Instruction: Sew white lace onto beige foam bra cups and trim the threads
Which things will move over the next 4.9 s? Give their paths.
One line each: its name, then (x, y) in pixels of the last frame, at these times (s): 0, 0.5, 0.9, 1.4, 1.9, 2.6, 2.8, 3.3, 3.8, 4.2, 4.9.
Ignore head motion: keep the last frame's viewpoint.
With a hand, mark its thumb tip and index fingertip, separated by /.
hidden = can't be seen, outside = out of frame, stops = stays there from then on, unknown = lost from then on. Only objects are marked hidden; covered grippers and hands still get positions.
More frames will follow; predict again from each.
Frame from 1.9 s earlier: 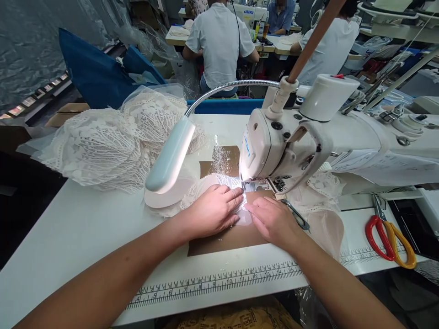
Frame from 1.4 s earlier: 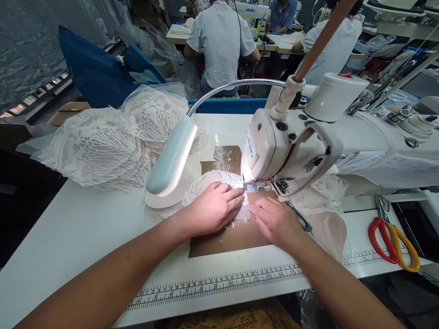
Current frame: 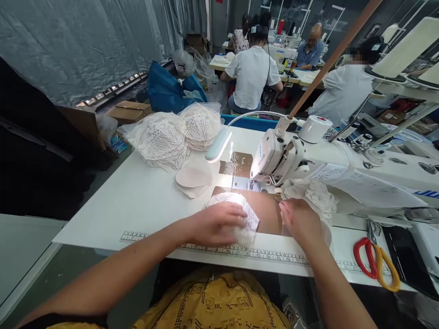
beige foam bra cup with white lace: (233, 216) (231, 224) (231, 227) (230, 229) (233, 233) (239, 230) (232, 230) (235, 231) (236, 232) (236, 230) (253, 231)
beige foam bra cup with white lace: (194, 176) (194, 176) (194, 176) (194, 176) (194, 176) (194, 176) (194, 176) (194, 176) (194, 176) (194, 176) (217, 205)
black thread snips: (281, 210) (264, 202) (252, 206) (248, 205) (248, 208) (258, 208) (255, 214) (254, 206) (248, 208) (260, 206) (245, 194)
left hand: (237, 236)/(249, 225) (239, 208)/(242, 203) (244, 207)/(241, 213) (245, 210)/(237, 216) (233, 218)/(243, 211) (228, 213)/(228, 219) (235, 210)/(230, 216) (244, 211)/(244, 215) (245, 211)/(241, 218) (232, 196)/(230, 197) (227, 184)/(220, 191)
right hand: (284, 205)/(282, 211) (265, 206)/(256, 198) (252, 211)/(247, 204) (247, 209)/(243, 208) (242, 212)/(241, 208) (253, 215)/(256, 218) (249, 220)/(253, 221) (249, 209)/(246, 203) (245, 212)/(242, 210) (248, 211)/(247, 199) (238, 200)/(238, 190)

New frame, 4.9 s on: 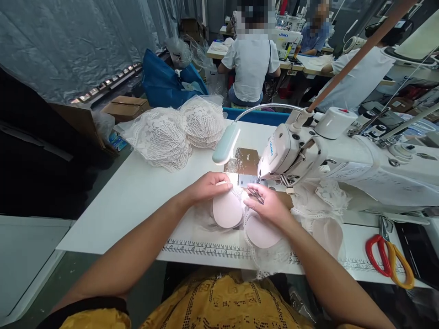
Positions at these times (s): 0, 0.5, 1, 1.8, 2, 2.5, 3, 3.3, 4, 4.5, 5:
beige foam bra cup with white lace: (264, 232) (264, 234) (266, 236) (265, 238) (266, 238) (266, 237) (266, 230) (237, 209) (201, 123) (202, 115) (202, 115)
beige foam bra cup with white lace: (226, 208) (229, 206) (228, 207) (233, 218) (232, 219) (231, 223) (220, 232) (181, 204) (163, 146) (159, 131) (159, 131)
black thread snips: (254, 195) (256, 197) (257, 202) (254, 196) (254, 192) (273, 211) (294, 232) (261, 203) hidden hidden (364, 252)
left hand: (235, 185)/(227, 191) (233, 184)/(228, 189) (223, 195)/(226, 189) (242, 200)/(239, 202) (242, 200)/(244, 201) (239, 206)/(242, 206) (220, 222)/(214, 222) (171, 191)/(163, 195) (168, 140)/(162, 120) (176, 164)/(177, 148) (307, 258)/(321, 245)
right hand: (247, 200)/(245, 189) (247, 200)/(247, 204) (247, 206)/(255, 212) (246, 196)/(244, 196) (253, 193)/(246, 192) (253, 196)/(250, 195) (281, 228)/(284, 235) (249, 205)/(243, 203) (204, 134)/(197, 122) (272, 235)/(258, 222) (363, 249)/(355, 237)

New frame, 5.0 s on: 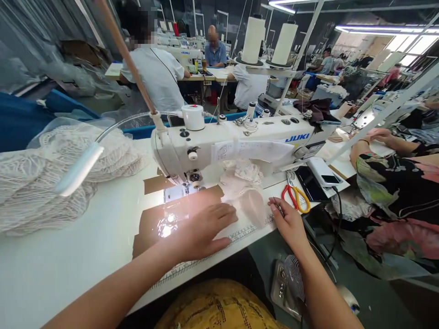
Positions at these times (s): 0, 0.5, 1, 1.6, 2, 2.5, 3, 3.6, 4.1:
black thread snips: (278, 207) (236, 175) (264, 200) (216, 218) (230, 217) (238, 216) stops
beige foam bra cup with white lace: hidden (237, 174) (245, 182) (190, 222) (191, 223) (178, 228) (156, 247) (163, 259) (184, 307)
beige foam bra cup with white lace: (252, 207) (248, 208) (188, 230) (37, 289) (39, 284) (62, 279) (48, 282) stops
left hand: (230, 240)/(240, 221) (251, 220)/(253, 221) (186, 228)/(192, 231) (81, 268)/(92, 249) (46, 291)/(66, 268) (56, 279)/(51, 256) (120, 292)/(126, 253) (149, 265)/(159, 253) outside/(162, 258)
right hand: (272, 206)/(269, 199) (237, 178)/(235, 171) (253, 195)/(251, 191) (202, 225)/(202, 209) (218, 219)/(218, 208) (171, 238)/(159, 234) (153, 248)/(159, 249) (153, 261)/(152, 266) (167, 288)/(178, 282)

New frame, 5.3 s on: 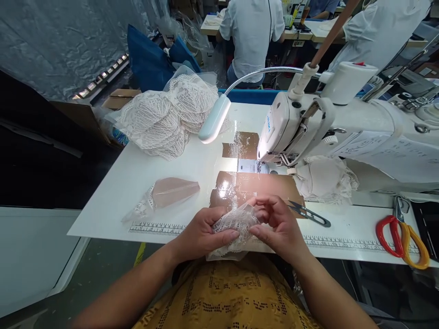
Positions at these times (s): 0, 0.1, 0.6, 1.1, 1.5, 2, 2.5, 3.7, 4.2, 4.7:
beige foam bra cup with white lace: (235, 229) (235, 231) (240, 222) (233, 234) (232, 233) (239, 236) (219, 198) (239, 173) (239, 168) (234, 170)
left hand: (237, 236)/(233, 236) (238, 238)/(231, 239) (237, 235)/(245, 217) (217, 242)/(224, 210) (233, 231)/(237, 224) (242, 218)/(245, 221) (219, 174)/(215, 182) (255, 174)/(260, 172) (253, 171)/(258, 166) (247, 173)/(250, 162)
right hand: (248, 229)/(251, 203) (244, 235)/(248, 218) (249, 216)/(256, 222) (238, 232)/(242, 230) (239, 224)/(244, 231) (245, 217)/(248, 222) (268, 200)/(265, 201) (268, 182)/(258, 174) (271, 184)/(255, 172) (268, 182)/(257, 175)

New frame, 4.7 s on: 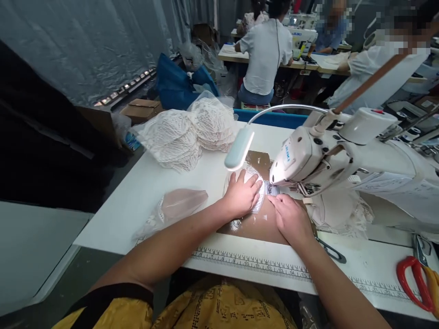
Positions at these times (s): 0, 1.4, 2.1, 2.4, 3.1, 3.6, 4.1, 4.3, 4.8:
beige foam bra cup with white lace: (246, 189) (226, 201) hidden hidden hidden hidden (186, 191) (170, 196) (162, 198)
beige foam bra cup with white lace: (179, 205) (264, 268) (232, 202) (230, 202) (232, 201) (227, 206) (250, 250) (259, 253) (256, 234)
left hand: (259, 194)/(262, 183) (223, 220)/(223, 217) (199, 179)/(200, 184) (204, 180)/(199, 188) (204, 178)/(203, 186) (203, 180)/(201, 186) (204, 201)/(206, 195) (198, 215)/(197, 207) (262, 263)/(246, 268)
right hand: (280, 206)/(268, 197) (258, 236)/(255, 239) (215, 217)/(214, 196) (218, 214)/(215, 196) (215, 214)/(209, 196) (214, 214)/(211, 186) (249, 227)/(245, 203) (265, 237)/(264, 210) (271, 244)/(266, 221)

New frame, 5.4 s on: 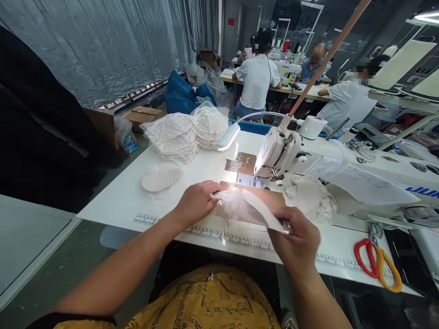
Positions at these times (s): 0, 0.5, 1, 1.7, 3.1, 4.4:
beige foam bra cup with white lace: (250, 208) (232, 238) (231, 223) (240, 208) (212, 182) (239, 179)
left hand: (220, 199)/(223, 201) (232, 245)/(234, 198) (229, 227)/(237, 214) (213, 217)/(215, 217) (214, 165)/(211, 170) (252, 187)/(255, 186)
right hand: (268, 216)/(269, 219) (242, 232)/(241, 235) (244, 213)/(242, 219) (253, 206)/(255, 211) (271, 200)/(269, 203) (261, 197)/(251, 190)

